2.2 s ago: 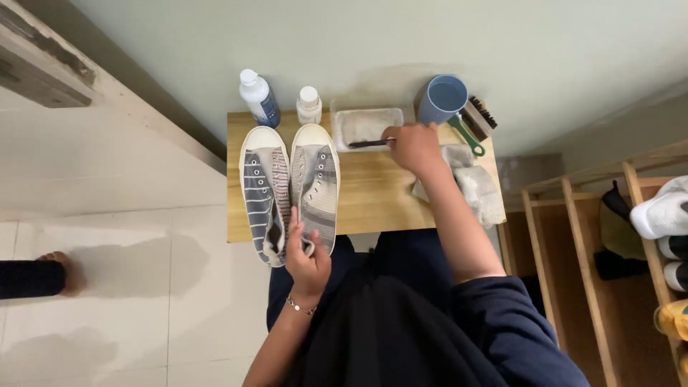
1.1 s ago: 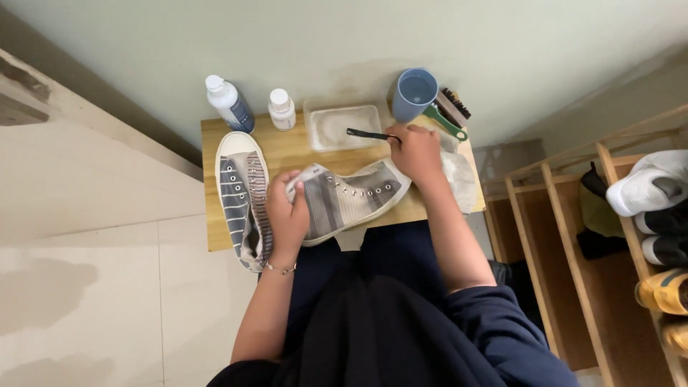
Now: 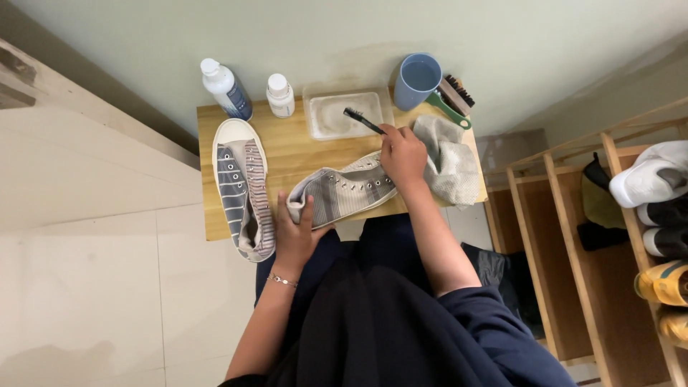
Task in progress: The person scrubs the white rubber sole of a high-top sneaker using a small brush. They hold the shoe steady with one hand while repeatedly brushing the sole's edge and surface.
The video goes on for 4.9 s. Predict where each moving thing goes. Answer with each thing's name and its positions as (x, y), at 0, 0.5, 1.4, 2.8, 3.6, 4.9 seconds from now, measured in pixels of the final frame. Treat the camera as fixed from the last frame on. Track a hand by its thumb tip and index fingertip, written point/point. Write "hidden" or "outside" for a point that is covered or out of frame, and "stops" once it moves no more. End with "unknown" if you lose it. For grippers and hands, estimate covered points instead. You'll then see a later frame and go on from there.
small black toothbrush: (372, 126) (369, 132) (367, 117) (402, 168) (381, 197) (387, 203)
left hand: (331, 219)/(310, 192) (330, 226)/(299, 185) (318, 242)/(289, 172) (332, 218)/(315, 192) stops
right hand: (384, 139)/(380, 129) (381, 143)/(377, 134) (381, 131)/(375, 119) (414, 173)/(416, 166) (401, 204)/(393, 205) (401, 206)/(403, 209)

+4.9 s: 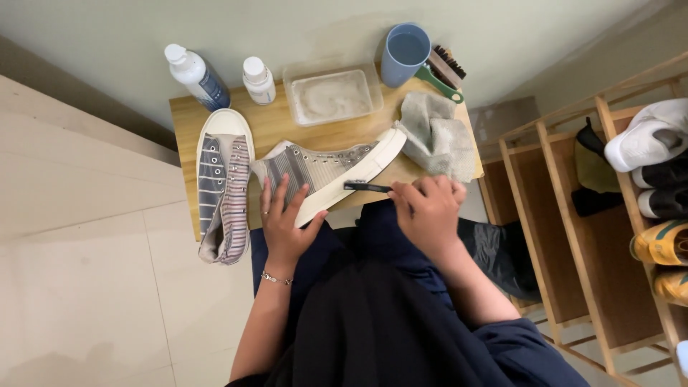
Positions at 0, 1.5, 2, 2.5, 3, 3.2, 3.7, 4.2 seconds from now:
small black toothbrush: (381, 189) (406, 160) (400, 167) (394, 172) (369, 185) (372, 190) (378, 185) (380, 186)
right hand: (396, 191)/(398, 195) (419, 167)/(421, 163) (415, 176)/(415, 174) (406, 180)/(408, 176) (382, 190)/(382, 191) (385, 194)/(388, 193) (393, 188)/(396, 187) (385, 180)/(398, 183)

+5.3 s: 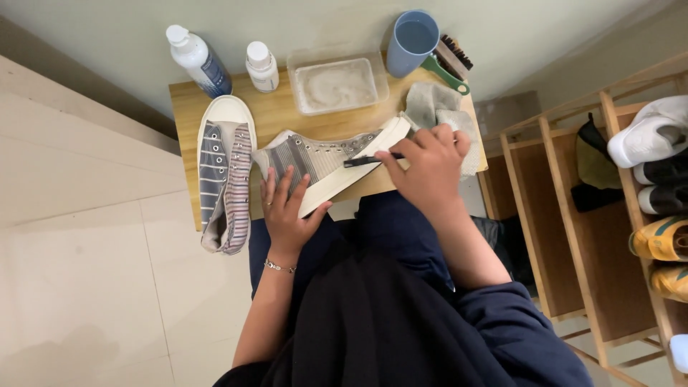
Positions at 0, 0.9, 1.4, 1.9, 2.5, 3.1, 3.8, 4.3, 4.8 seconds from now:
small black toothbrush: (380, 158) (381, 165) (375, 168) (372, 162) (353, 179) (380, 176) (364, 171) (367, 168) (382, 158)
right hand: (382, 152)/(395, 155) (385, 155)/(397, 159) (375, 161)/(391, 162) (375, 155)/(388, 158) (355, 171)/(370, 173) (382, 170)/(395, 168) (362, 165)/(379, 166) (373, 161)/(384, 164) (386, 152)/(400, 153)

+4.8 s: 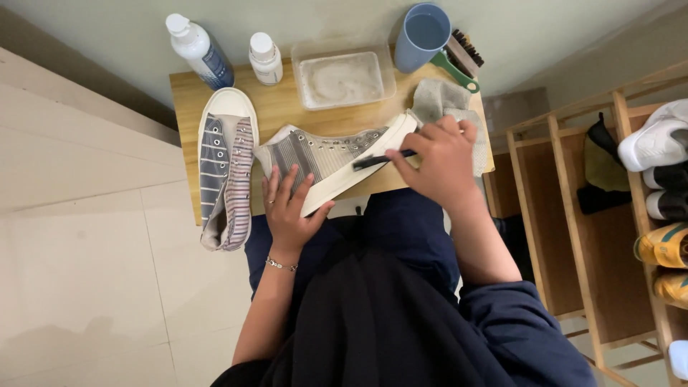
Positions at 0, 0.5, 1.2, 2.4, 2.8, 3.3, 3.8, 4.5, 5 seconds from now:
small black toothbrush: (387, 158) (395, 152) (387, 139) (412, 138) (417, 130) (408, 133) (407, 144) (415, 141) (415, 128)
right hand: (391, 152)/(406, 153) (396, 134)/(417, 140) (388, 118)/(407, 130) (420, 118)/(432, 135) (427, 110)/(438, 128) (417, 117)/(430, 130) (416, 125)/(427, 142) (425, 122)/(435, 136) (427, 109)/(438, 122)

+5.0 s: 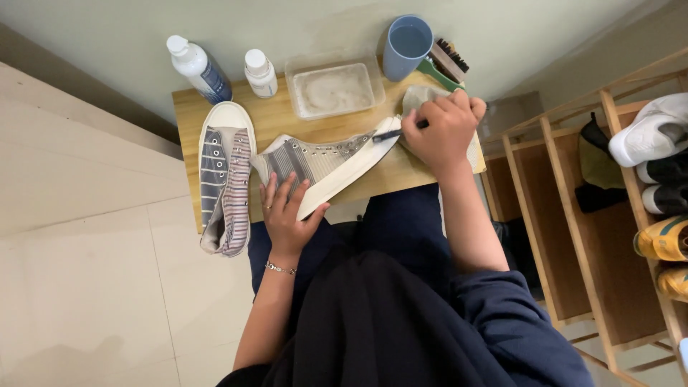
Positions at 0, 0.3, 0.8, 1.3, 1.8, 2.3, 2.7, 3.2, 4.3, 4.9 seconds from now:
small black toothbrush: (403, 131) (390, 144) (394, 151) (390, 160) (382, 161) (390, 160) (383, 156) (382, 151) (370, 163) (364, 169)
right hand: (413, 113)/(424, 124) (395, 123)/(409, 135) (400, 131)/(414, 146) (397, 140)/(410, 155) (386, 140)/(401, 156) (395, 139)/(408, 157) (388, 139)/(400, 153) (387, 134)/(401, 149) (373, 144)/(387, 157) (368, 152)/(381, 165)

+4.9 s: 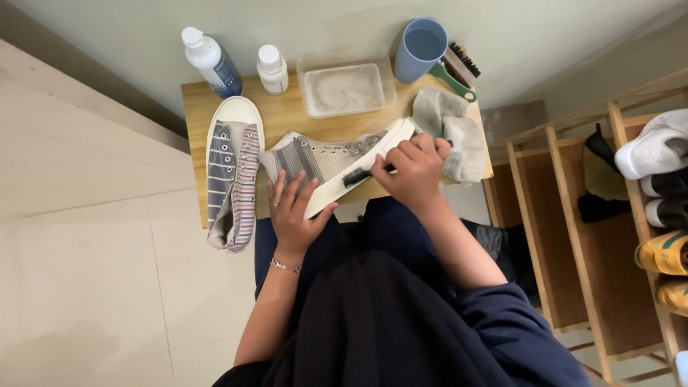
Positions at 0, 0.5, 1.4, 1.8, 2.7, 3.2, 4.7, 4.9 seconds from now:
small black toothbrush: (375, 171) (367, 175) (352, 182) (371, 172) (396, 150) (405, 145) (416, 141) (419, 136)
right hand: (380, 153)/(393, 168) (372, 158)/(386, 171) (353, 164)/(368, 176) (371, 153)/(389, 166) (402, 132)/(413, 145) (411, 127)/(422, 142) (418, 123)/(437, 133) (425, 119)/(436, 131)

